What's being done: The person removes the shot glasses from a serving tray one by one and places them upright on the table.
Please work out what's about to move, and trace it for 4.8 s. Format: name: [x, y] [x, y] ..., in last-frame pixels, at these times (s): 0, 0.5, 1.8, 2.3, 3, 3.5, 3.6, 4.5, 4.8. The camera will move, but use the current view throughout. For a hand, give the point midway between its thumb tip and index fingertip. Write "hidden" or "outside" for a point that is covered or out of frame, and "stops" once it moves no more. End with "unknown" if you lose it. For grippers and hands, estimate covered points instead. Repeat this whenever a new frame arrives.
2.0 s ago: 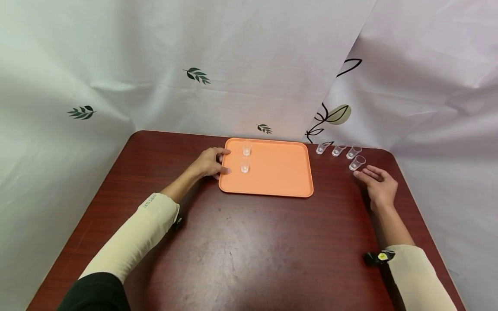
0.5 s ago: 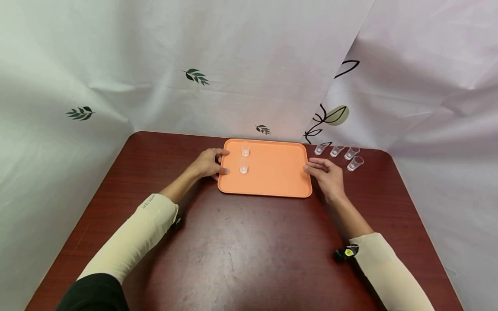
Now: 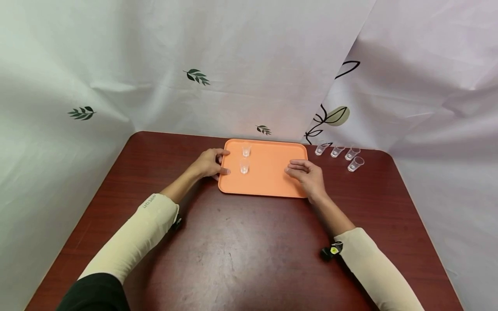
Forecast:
clear shot glass: [244, 167] [244, 167] [244, 166] [246, 168] [262, 171] [278, 172] [280, 172] [302, 171] [308, 170]
right hand: [286, 166] [268, 166] [238, 165] [240, 166] [257, 170] [273, 170] [276, 170] [300, 168] [307, 166]

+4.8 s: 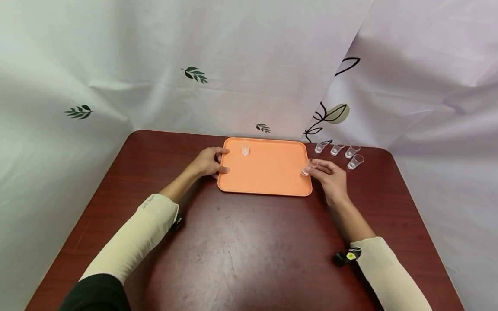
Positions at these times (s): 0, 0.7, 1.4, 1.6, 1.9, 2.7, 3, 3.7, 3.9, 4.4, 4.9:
clear shot glass: [307, 168] [325, 164] [339, 160] stops
right hand: [307, 164] [324, 159] [339, 156] [341, 155] [342, 157] [340, 164] [334, 164] [317, 157] [312, 154] [298, 151] [283, 151]

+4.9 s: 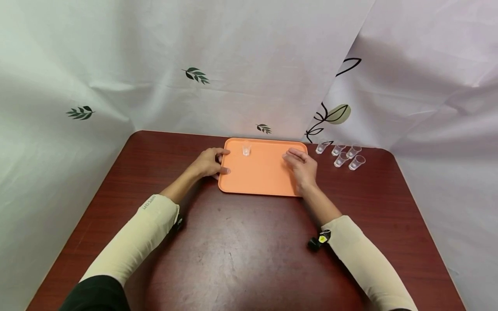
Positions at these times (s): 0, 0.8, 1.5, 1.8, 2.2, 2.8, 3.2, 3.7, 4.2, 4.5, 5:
clear shot glass: [246, 149] [246, 149] [246, 149] [246, 149] [247, 148] [249, 151] [258, 154] [272, 158] [289, 158] [298, 157] [315, 154]
right hand: [284, 152] [264, 153] [247, 151] [242, 148] [241, 146] [243, 150] [253, 153] [270, 154] [287, 153] [297, 152] [315, 151]

